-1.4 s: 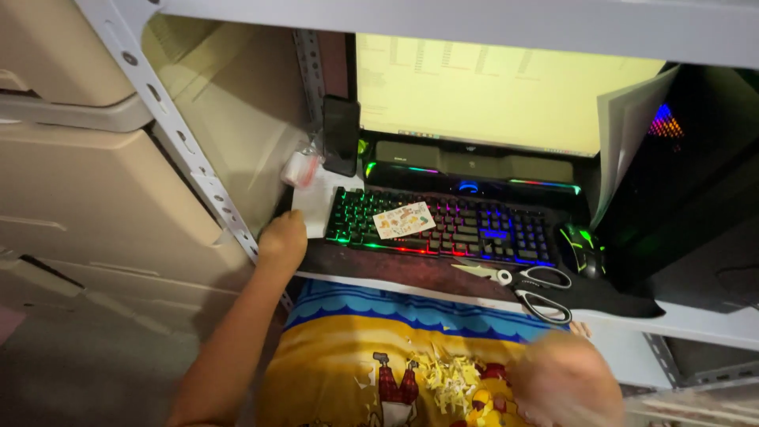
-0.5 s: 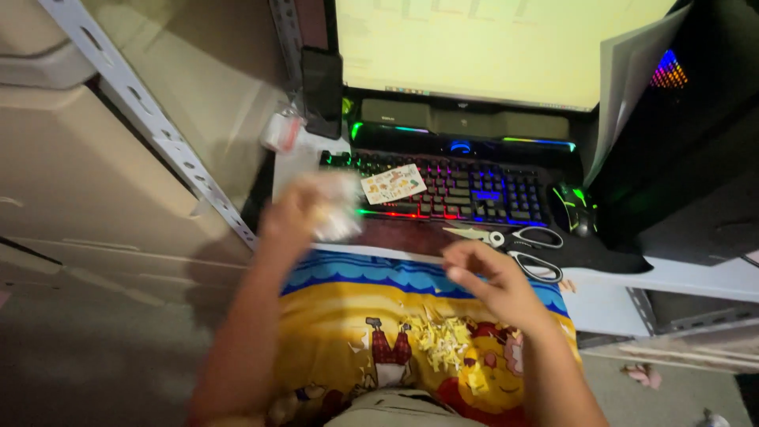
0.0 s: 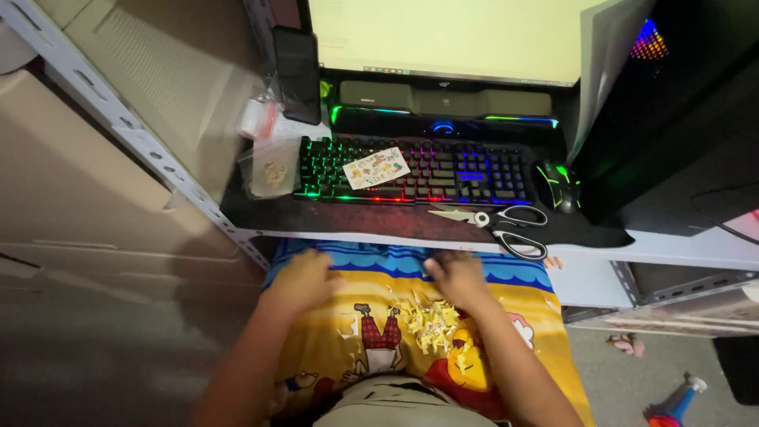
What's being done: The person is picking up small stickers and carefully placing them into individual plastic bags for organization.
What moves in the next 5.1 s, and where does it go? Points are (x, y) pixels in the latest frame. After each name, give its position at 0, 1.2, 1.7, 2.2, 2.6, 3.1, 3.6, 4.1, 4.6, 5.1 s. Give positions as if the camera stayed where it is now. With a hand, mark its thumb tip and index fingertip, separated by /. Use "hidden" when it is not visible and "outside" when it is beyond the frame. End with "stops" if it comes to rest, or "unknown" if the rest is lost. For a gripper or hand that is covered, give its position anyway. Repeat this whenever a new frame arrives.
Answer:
yellow and blue cartoon pillow: (406, 320) (400, 335) (400, 328) stops
pile of yellow and white paper scraps: (429, 323) (429, 323) (410, 349) (407, 335) (400, 322) (399, 321) (400, 315) (407, 320) (414, 349) (407, 333)
left hand: (344, 282)/(328, 273) (250, 315)/(252, 309) (360, 368)/(360, 329) (346, 385)/(340, 382) (388, 370)/(396, 365) (406, 395)/(405, 393) (413, 374)/(401, 374) (404, 363)/(412, 272) (421, 370)/(423, 337) (406, 305)/(399, 279)
right hand: (424, 265)/(432, 265) (542, 339)/(548, 350) (427, 322)/(428, 319) (488, 363)/(482, 364) (436, 341)/(422, 324) (410, 387)/(422, 381) (423, 387)/(437, 380) (443, 339)/(446, 328) (422, 272)/(427, 272) (474, 289)/(477, 287)

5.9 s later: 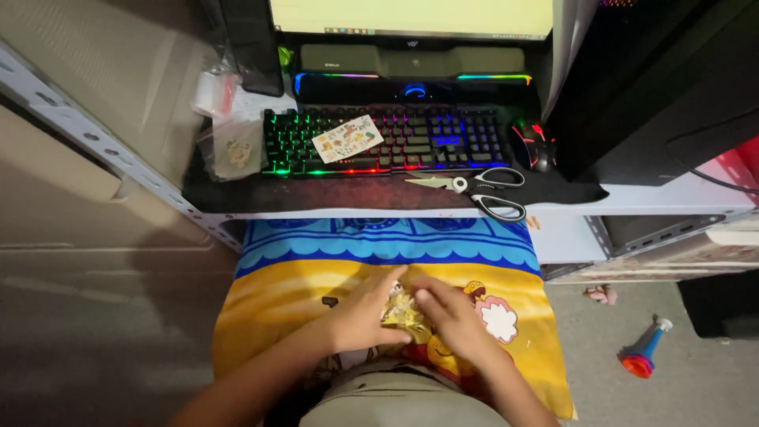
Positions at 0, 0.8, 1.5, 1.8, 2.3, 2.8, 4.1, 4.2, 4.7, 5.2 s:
pile of yellow and white paper scraps: (402, 310) (400, 314) (434, 276) (442, 282) (395, 286) hidden (409, 314) (410, 313) hidden hidden
left hand: (410, 341)/(405, 267) (356, 352)/(342, 359) (389, 318)/(392, 298) (404, 303)/(408, 286) (396, 255)/(421, 259) (410, 269)/(435, 272) (364, 254)/(400, 263) (372, 257)/(402, 268) (403, 302)/(392, 254) (436, 287)/(437, 275)
right hand: (418, 295)/(408, 288) (378, 339)/(385, 327) (424, 268)/(419, 286) (447, 257)/(442, 295) (395, 284)/(384, 287) (392, 311)/(379, 263) (390, 314)/(391, 313) (394, 313)/(394, 313) (505, 248)/(488, 278) (492, 247)/(480, 279)

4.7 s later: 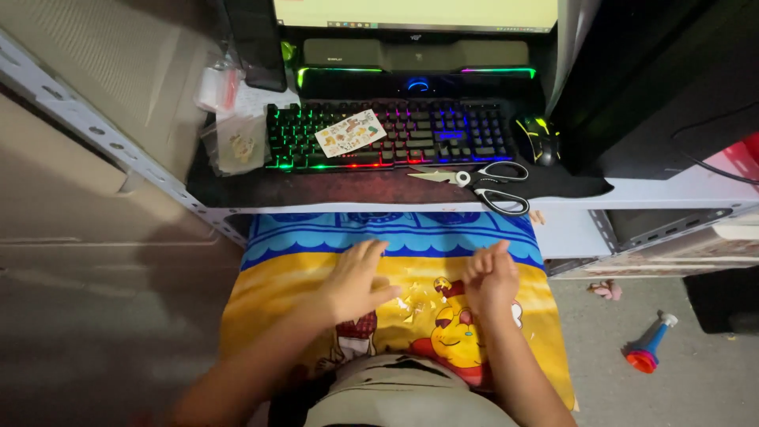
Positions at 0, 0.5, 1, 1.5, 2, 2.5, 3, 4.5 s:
left hand: (406, 295)/(395, 248) (439, 279)/(440, 267) (425, 311)/(426, 305) (415, 309)/(409, 305) (404, 311)/(396, 305) (411, 320)/(403, 307) (405, 323)/(410, 273) (422, 327)/(436, 324)
right hand: (508, 240)/(491, 270) (495, 239)/(482, 271) (493, 242)/(486, 273) (493, 243)/(489, 273) (491, 245)/(487, 274) (490, 245)/(486, 273) (487, 246)/(484, 274) (480, 250)/(480, 275)

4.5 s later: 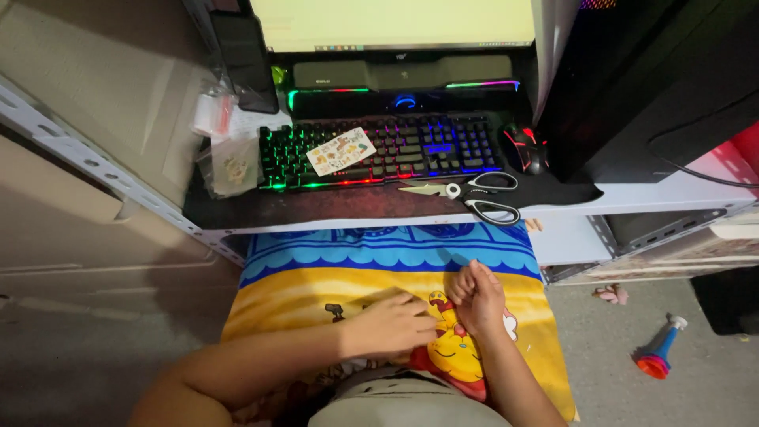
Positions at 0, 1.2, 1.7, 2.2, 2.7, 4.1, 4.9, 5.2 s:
pile of yellow and white paper scraps: hidden hidden hidden hidden (446, 301) (446, 289) (450, 287) (455, 287)
left hand: (419, 341)/(432, 337) (415, 339)/(416, 333) (414, 332)/(411, 338) (409, 334)/(416, 320) (401, 321)/(395, 322) (414, 308)/(413, 310) (413, 310)/(416, 311) (402, 290)/(403, 293)
right hand: (474, 262)/(474, 287) (472, 262)/(473, 288) (474, 261)/(474, 286) (473, 261)/(473, 285) (445, 266)/(447, 288) (447, 253)/(444, 274) (455, 253)/(445, 266) (459, 254)/(449, 267)

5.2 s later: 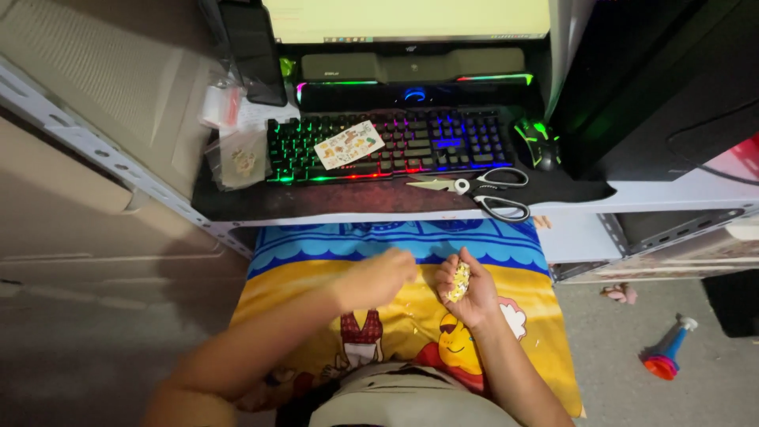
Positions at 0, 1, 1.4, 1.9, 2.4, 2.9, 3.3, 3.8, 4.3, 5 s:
left hand: (406, 284)/(407, 287) (415, 338)/(423, 299) (411, 312)/(424, 292) (422, 326)/(429, 317) (407, 284)/(411, 280) (407, 306)/(410, 304) (400, 309)/(407, 301) (410, 323)/(417, 323) (401, 335)/(412, 320) (406, 309)/(418, 307)

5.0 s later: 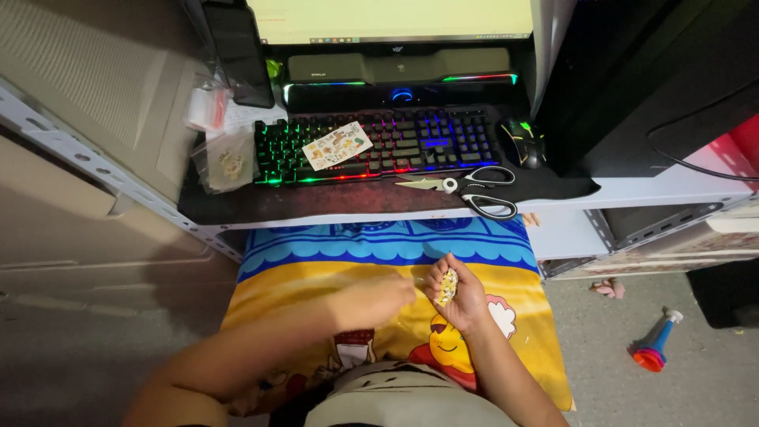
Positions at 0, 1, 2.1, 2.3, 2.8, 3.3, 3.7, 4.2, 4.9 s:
left hand: (397, 309)/(409, 307) (400, 308)/(399, 310) (392, 302)/(398, 294) (398, 313)/(404, 312) (394, 319)/(390, 317) (397, 303)/(395, 303) (382, 320)/(394, 305) (401, 330)/(403, 331) (388, 309)/(398, 315)
right hand: (450, 254)/(444, 270) (448, 253)/(439, 263) (461, 251)/(450, 262) (468, 249)/(457, 259) (467, 250)/(457, 259) (465, 252)/(454, 262) (464, 253)/(454, 264) stops

